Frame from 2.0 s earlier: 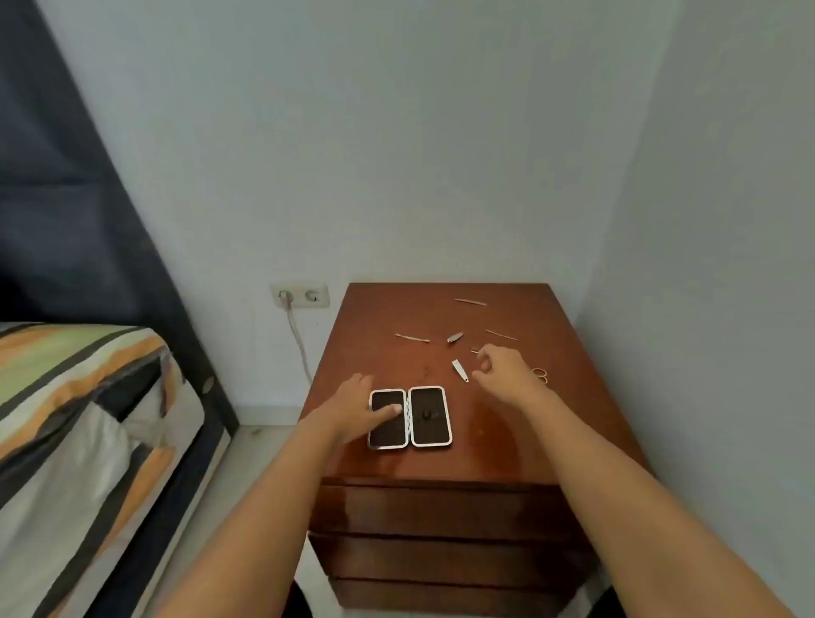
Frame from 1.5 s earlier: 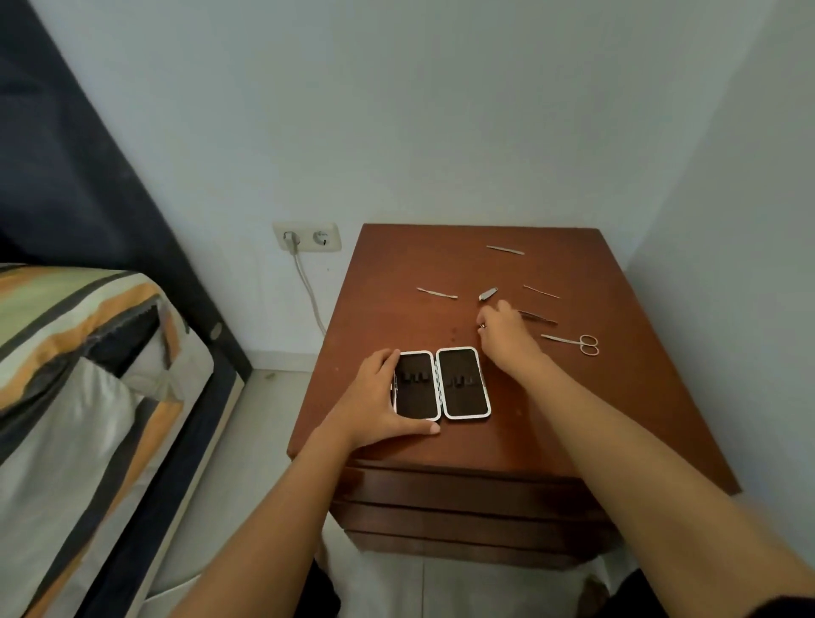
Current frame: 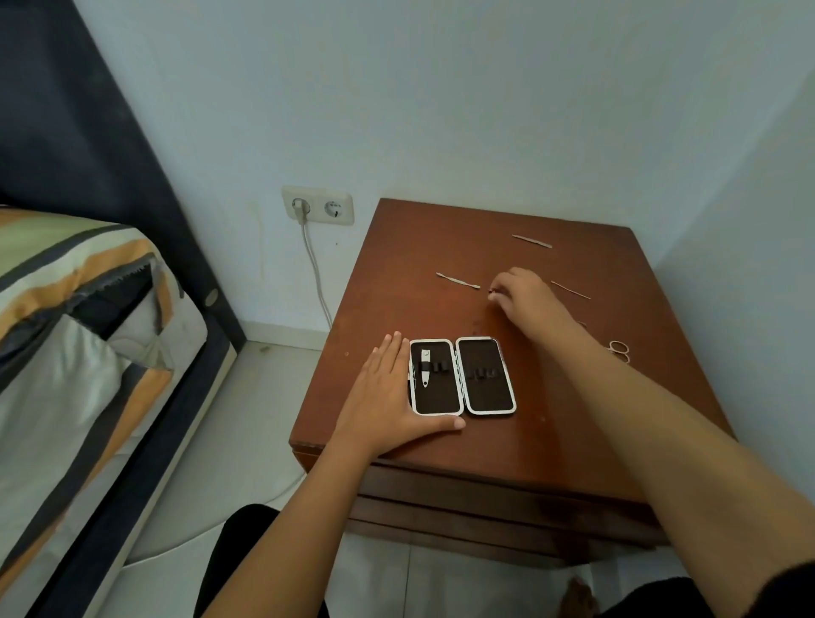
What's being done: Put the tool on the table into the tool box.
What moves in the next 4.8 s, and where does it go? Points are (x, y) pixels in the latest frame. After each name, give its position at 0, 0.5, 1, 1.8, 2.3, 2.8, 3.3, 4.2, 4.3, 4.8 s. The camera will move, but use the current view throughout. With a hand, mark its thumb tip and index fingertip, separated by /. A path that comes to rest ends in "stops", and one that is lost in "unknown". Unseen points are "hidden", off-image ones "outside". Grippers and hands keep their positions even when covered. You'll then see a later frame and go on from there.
slanted nail clipper: (494, 292) (442, 345) (441, 364) stops
small scissors: (613, 349) (613, 349) (613, 349) (602, 346) (524, 353) (470, 377) (462, 387) (452, 389) (451, 387) (442, 382)
left hand: (465, 421)/(409, 327) (464, 419)/(415, 329) (465, 421)/(415, 331) (465, 418)/(416, 329) (465, 416)/(417, 332) (461, 424)/(412, 339) (461, 417)/(415, 353) (435, 419)/(413, 357) stops
right hand: (493, 294)/(494, 293) (431, 330)/(440, 332) (436, 347)/(436, 340) (616, 354)/(615, 351) (547, 373)/(533, 376) (494, 387)/(489, 392) (485, 408)/(483, 411) (461, 410)/(464, 414) (458, 406)/(463, 411) (456, 422)/(448, 407)

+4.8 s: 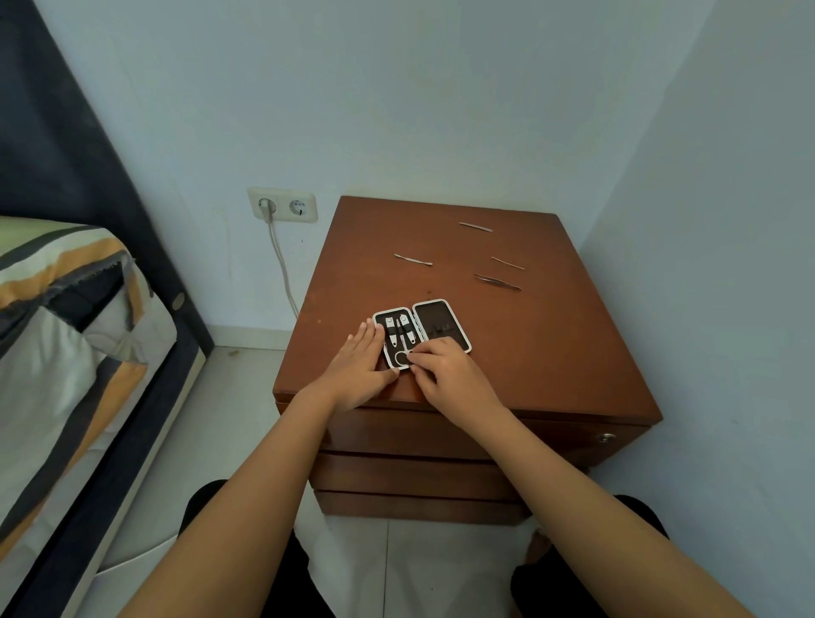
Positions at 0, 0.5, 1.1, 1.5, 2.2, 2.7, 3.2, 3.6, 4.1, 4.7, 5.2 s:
checkered manicure case: (422, 334) (422, 333) (422, 333) (422, 334) (425, 332) (427, 317) (429, 317) (440, 335) (444, 343) stops
metal tweezers: (497, 282) (487, 280) (464, 279) (435, 306) (438, 338) (445, 330) stops
flat metal nail file: (476, 227) (476, 227) (476, 227) (476, 227) (476, 227) (472, 225) (448, 257) (488, 313) (506, 334) (470, 352) (460, 353)
left hand: (397, 367)/(378, 320) (412, 362)/(379, 319) (414, 362)/(380, 315) (414, 363)/(380, 316) (430, 363)/(382, 293) (430, 347)/(390, 282) (431, 347)/(391, 285) (447, 369)/(397, 304) (449, 376)/(398, 311) stops
right hand: (415, 363)/(409, 354) (490, 297)/(484, 286) (467, 271)/(456, 254) (433, 291)/(427, 278) (436, 313)/(428, 305) (468, 236)/(478, 220) (459, 264)/(452, 261) (499, 322)/(490, 319) (509, 335)/(502, 336) (475, 351)/(471, 353) (464, 358)/(457, 348)

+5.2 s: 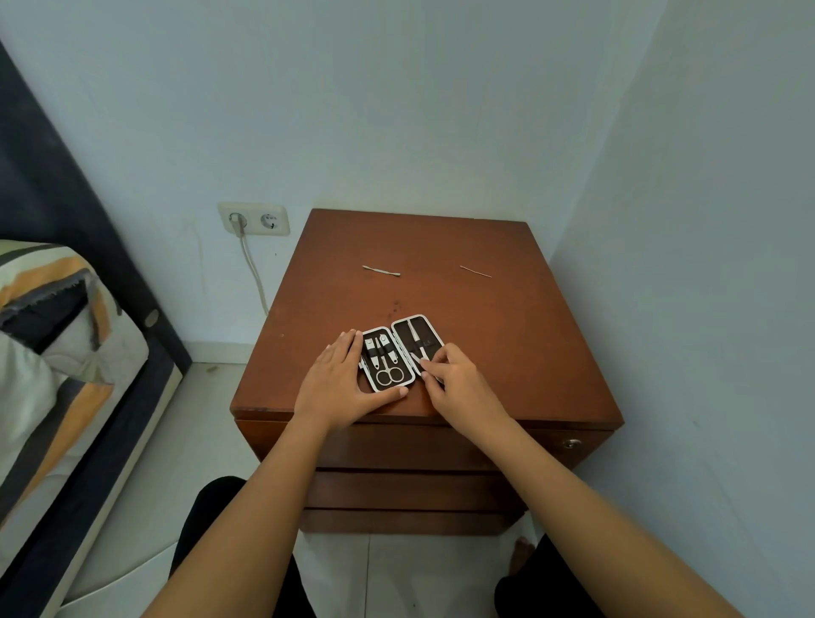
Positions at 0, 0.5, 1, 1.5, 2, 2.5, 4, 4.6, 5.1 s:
flat metal nail file: (422, 363) (418, 359) (410, 349) (407, 345) (403, 337) (404, 341) (413, 351) stops
double-ended cuticle pusher: (382, 270) (382, 270) (382, 270) (382, 270) (382, 270) (382, 270) (380, 270) (377, 271) (422, 330)
right hand: (426, 368)/(420, 358) (422, 375)/(419, 346) (421, 375)/(416, 354) (424, 376)/(419, 350) (412, 351)/(408, 334) (410, 360)/(405, 338) (393, 277)/(396, 283) (390, 271)/(392, 280) (437, 337)/(433, 338)

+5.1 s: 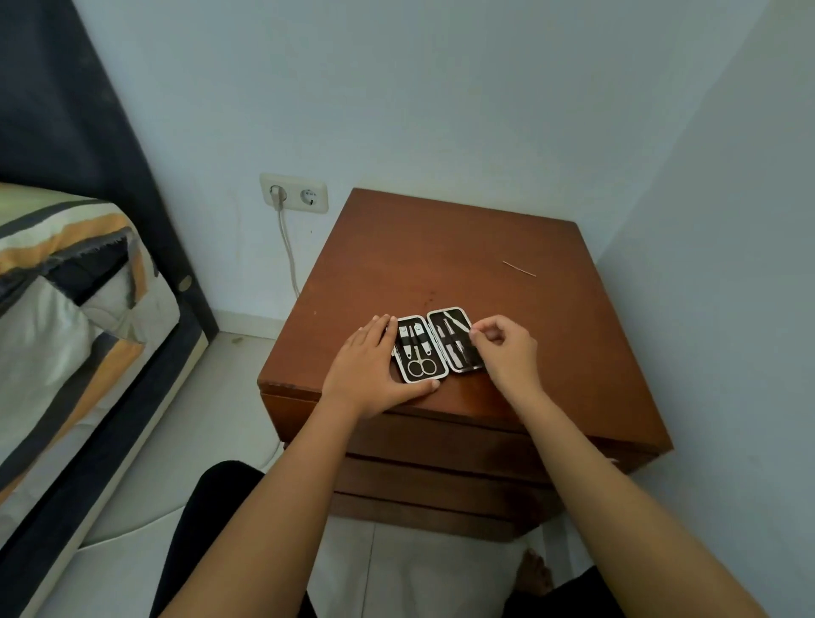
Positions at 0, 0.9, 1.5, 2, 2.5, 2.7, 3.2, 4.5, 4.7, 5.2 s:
double-ended cuticle pusher: (460, 324) (483, 356) (480, 352) (471, 333) stops
thin metal ear pick: (518, 269) (518, 269) (518, 269) (518, 269) (518, 269) (515, 267) (511, 303) (473, 342) (466, 347) (464, 349)
right hand: (476, 332)/(471, 334) (502, 365)/(492, 369) (489, 358)/(484, 355) (480, 358)/(477, 333) (519, 314)/(524, 298) (505, 286)/(519, 264) (508, 322)/(513, 301) (481, 347)/(473, 351) stops

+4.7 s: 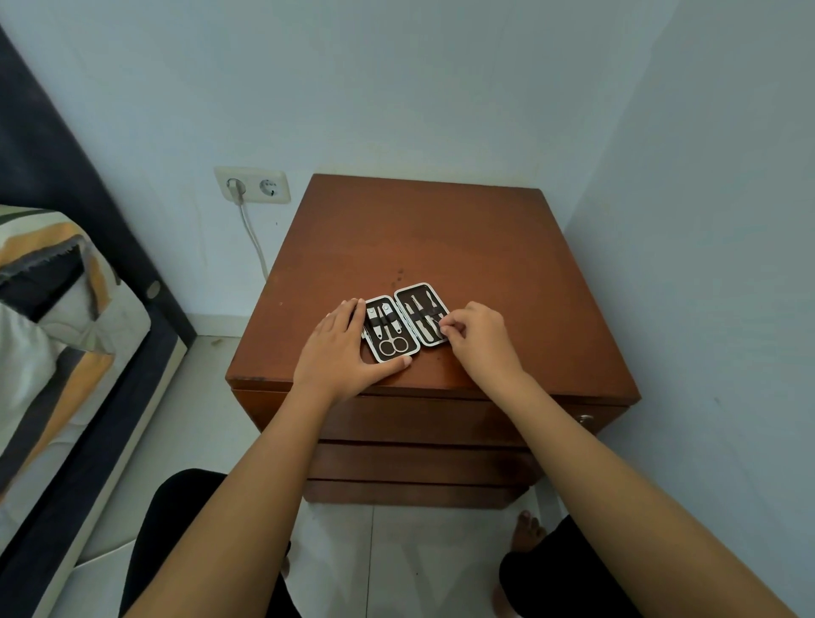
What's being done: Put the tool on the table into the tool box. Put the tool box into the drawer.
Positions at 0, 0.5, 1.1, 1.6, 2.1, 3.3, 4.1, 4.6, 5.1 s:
wooden drawer with lock: (420, 420) (420, 420) (420, 420) (420, 420) (420, 420) (420, 420) (429, 454) (438, 557) (425, 562)
left hand: (410, 358)/(361, 294) (408, 355)/(361, 293) (410, 355)/(362, 293) (408, 355)/(362, 292) (402, 361)/(367, 300) (358, 335)/(346, 316) (225, 424)/(218, 411) (190, 539)/(178, 510) (349, 378)/(317, 335)
right hand: (448, 323)/(440, 327) (447, 324)/(438, 324) (455, 340)/(448, 324) (446, 337)/(436, 310) (465, 322)/(472, 335) (505, 340)/(504, 331) (641, 452)/(641, 434) (702, 586)/(693, 555) (546, 402)/(555, 362)

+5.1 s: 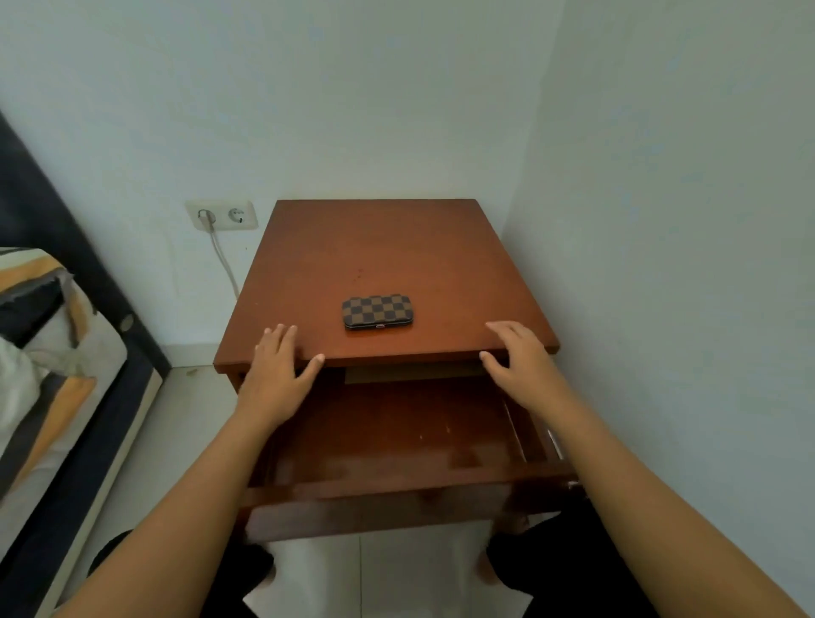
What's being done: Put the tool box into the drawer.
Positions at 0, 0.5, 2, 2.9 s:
checkered manicure case: (377, 312) (373, 312) (411, 435) (394, 399)
wooden drawer with lock: (407, 506) (407, 506) (407, 506) (396, 438)
left hand: (321, 352)/(290, 321) (332, 328)/(309, 297) (340, 385)/(327, 362) (364, 420)/(367, 399)
right hand: (481, 350)/(487, 320) (353, 325)/(352, 288) (411, 437)/(408, 414) (419, 418)/(412, 398)

